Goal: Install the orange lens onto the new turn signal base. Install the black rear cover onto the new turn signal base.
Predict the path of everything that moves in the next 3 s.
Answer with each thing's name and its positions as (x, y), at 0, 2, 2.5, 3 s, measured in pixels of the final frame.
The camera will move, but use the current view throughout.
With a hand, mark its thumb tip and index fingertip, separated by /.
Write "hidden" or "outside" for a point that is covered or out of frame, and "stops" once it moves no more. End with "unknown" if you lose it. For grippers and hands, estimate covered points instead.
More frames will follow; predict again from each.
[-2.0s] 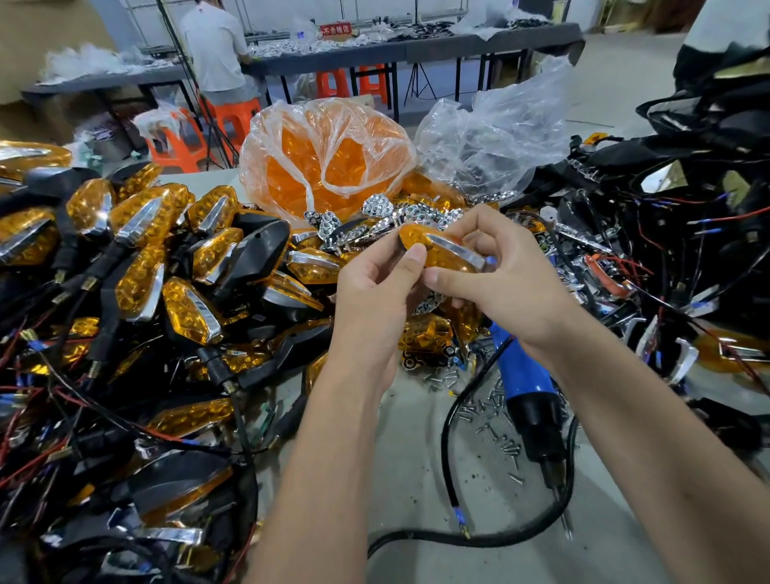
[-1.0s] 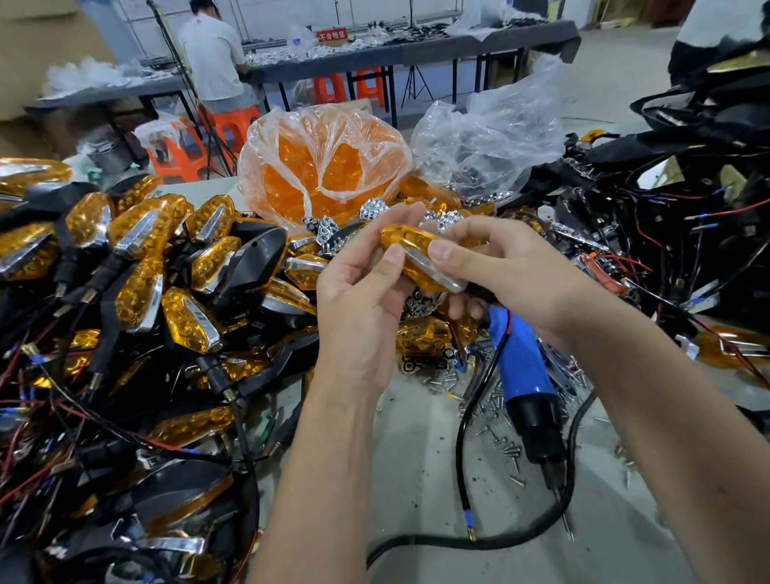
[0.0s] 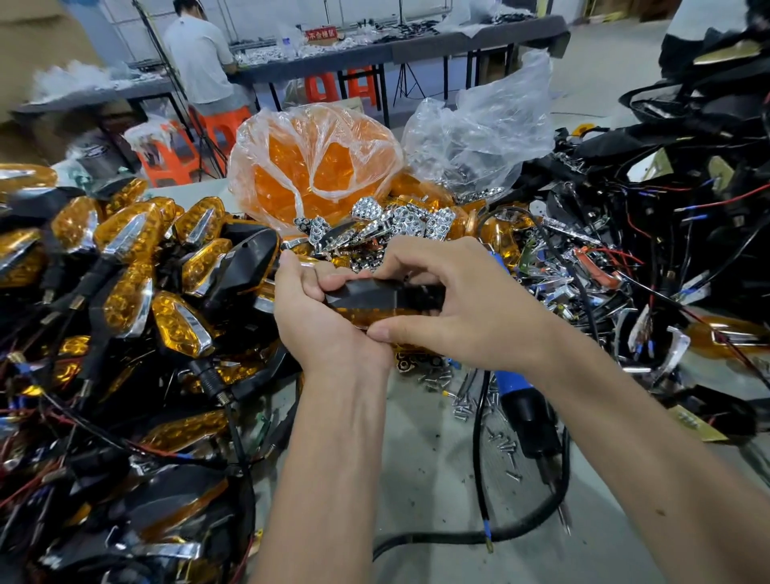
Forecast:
black turn signal with orange lens and cable: (375, 301) (331, 304) stops
right hand: (375, 329)/(394, 298) (340, 326)/(349, 289) (334, 328)/(331, 278) (340, 316)/(332, 261)

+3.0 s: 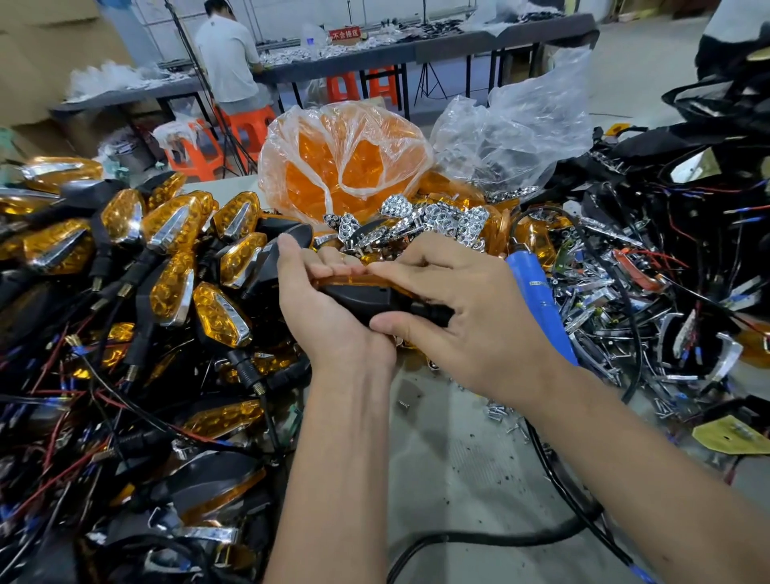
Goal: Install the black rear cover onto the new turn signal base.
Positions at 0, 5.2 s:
black turn signal with orange lens and cable: (369, 299) (428, 310)
left hand: (287, 238)/(327, 273) (328, 235)/(396, 271)
right hand: (381, 311)/(374, 256) (427, 285)/(423, 333)

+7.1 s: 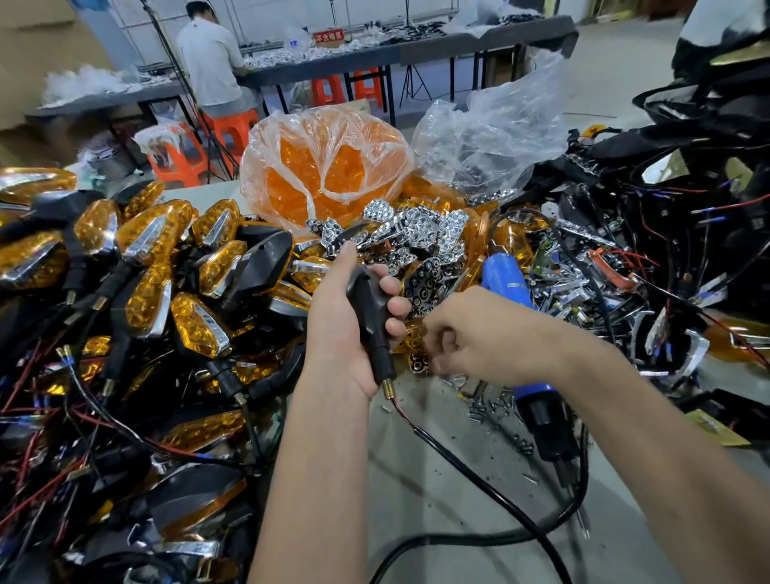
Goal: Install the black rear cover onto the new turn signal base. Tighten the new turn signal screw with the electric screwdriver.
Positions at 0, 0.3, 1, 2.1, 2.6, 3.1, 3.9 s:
black turn signal with orange lens and cable: (368, 307) (400, 305) (419, 314) (426, 317) (429, 320) (428, 320) (422, 314)
blue electric screwdriver: (533, 379) (533, 379) (533, 379) (533, 379) (533, 379) (533, 379) (532, 319)
small silver screw: hidden (425, 270) (420, 287) (430, 284) (434, 288) (426, 293) hidden
left hand: (356, 240)/(388, 272) (390, 251)/(426, 279) (404, 261)/(441, 296) (415, 261)/(449, 303) (417, 262)/(453, 306) (421, 264)/(456, 303) (419, 268)/(446, 290)
right hand: (437, 360)/(449, 362) (437, 267)/(428, 250) (424, 288)/(433, 293) (432, 281)/(449, 310) (433, 285)/(446, 314) (424, 281)/(456, 310) (478, 299)/(515, 276)

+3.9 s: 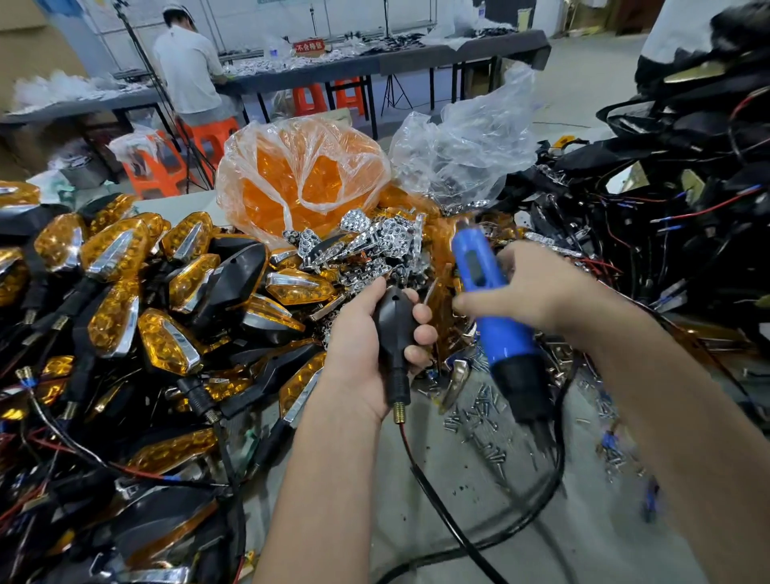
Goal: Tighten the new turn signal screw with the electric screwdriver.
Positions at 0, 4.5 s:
black turn signal with orange lens and cable: (395, 325) (406, 341)
left hand: (392, 280)/(418, 302) (380, 289)/(403, 315)

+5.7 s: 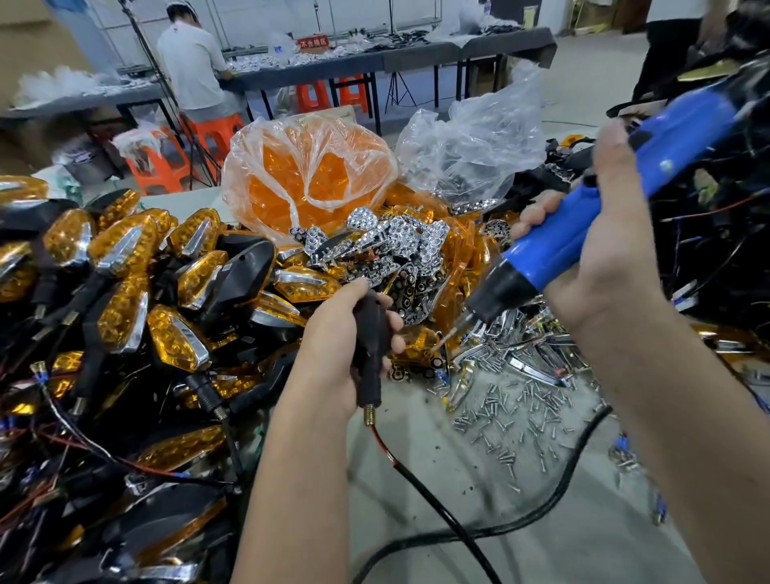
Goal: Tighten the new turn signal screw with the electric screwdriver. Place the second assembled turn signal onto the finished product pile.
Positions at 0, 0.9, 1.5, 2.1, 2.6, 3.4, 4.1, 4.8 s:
black turn signal with orange lens and cable: (372, 331) (420, 283) (317, 217) (68, 236) (90, 228) stops
blue electric screwdriver: (580, 219) (510, 338) (518, 362) stops
orange lens: hidden hidden hidden hidden hidden (447, 300) (437, 265) (419, 245)
left hand: (365, 280)/(391, 305) (452, 308)/(383, 240) (234, 279)/(257, 296) outside (264, 225)/(247, 205) (410, 299)/(416, 286) (369, 256)/(369, 248) (415, 252)/(408, 236)
right hand: (600, 131)/(567, 187) (444, 229)/(463, 246) (305, 195)/(317, 208) (38, 290)/(36, 256) (291, 271)/(267, 257) (472, 285)/(433, 267) (452, 239)/(463, 245) (428, 253)/(428, 258)

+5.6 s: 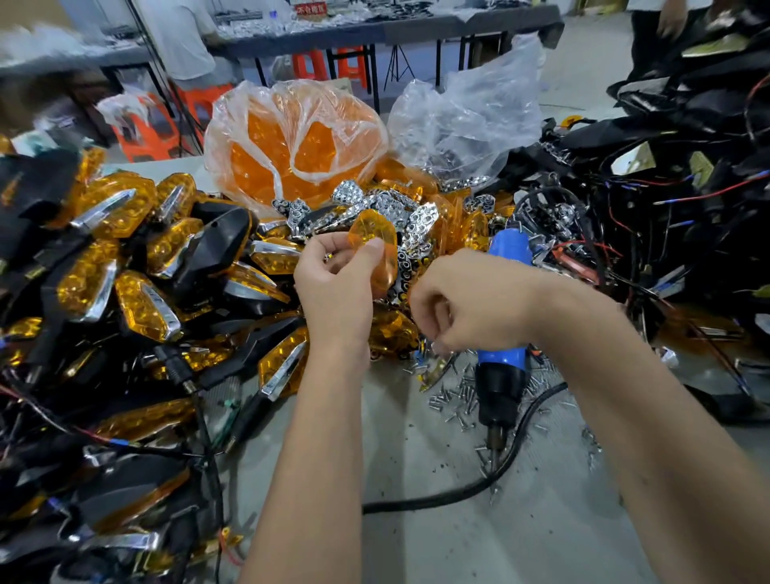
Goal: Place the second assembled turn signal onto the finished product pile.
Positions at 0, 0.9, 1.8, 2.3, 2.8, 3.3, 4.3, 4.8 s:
orange lens: (374, 249) (413, 258) (398, 256) (402, 257) (405, 265) (409, 268) (407, 274) (409, 280)
chrome trim strip: hidden (441, 211) (421, 243) (415, 252) (415, 260) (423, 246) (439, 270) (434, 276)
left hand: (376, 241)/(358, 240) (407, 253)/(401, 228) (393, 242)/(383, 225) (400, 246)/(400, 227) (404, 252)/(411, 231) (403, 241)/(415, 225) (442, 296)/(409, 279) (441, 308)/(415, 292)
right hand: (447, 336)/(436, 340) (425, 223)/(440, 203) (428, 248)/(402, 211) (422, 247)/(416, 222) (419, 262)/(416, 231) (414, 257)/(423, 205) (434, 283)/(417, 249) (431, 289)/(414, 256)

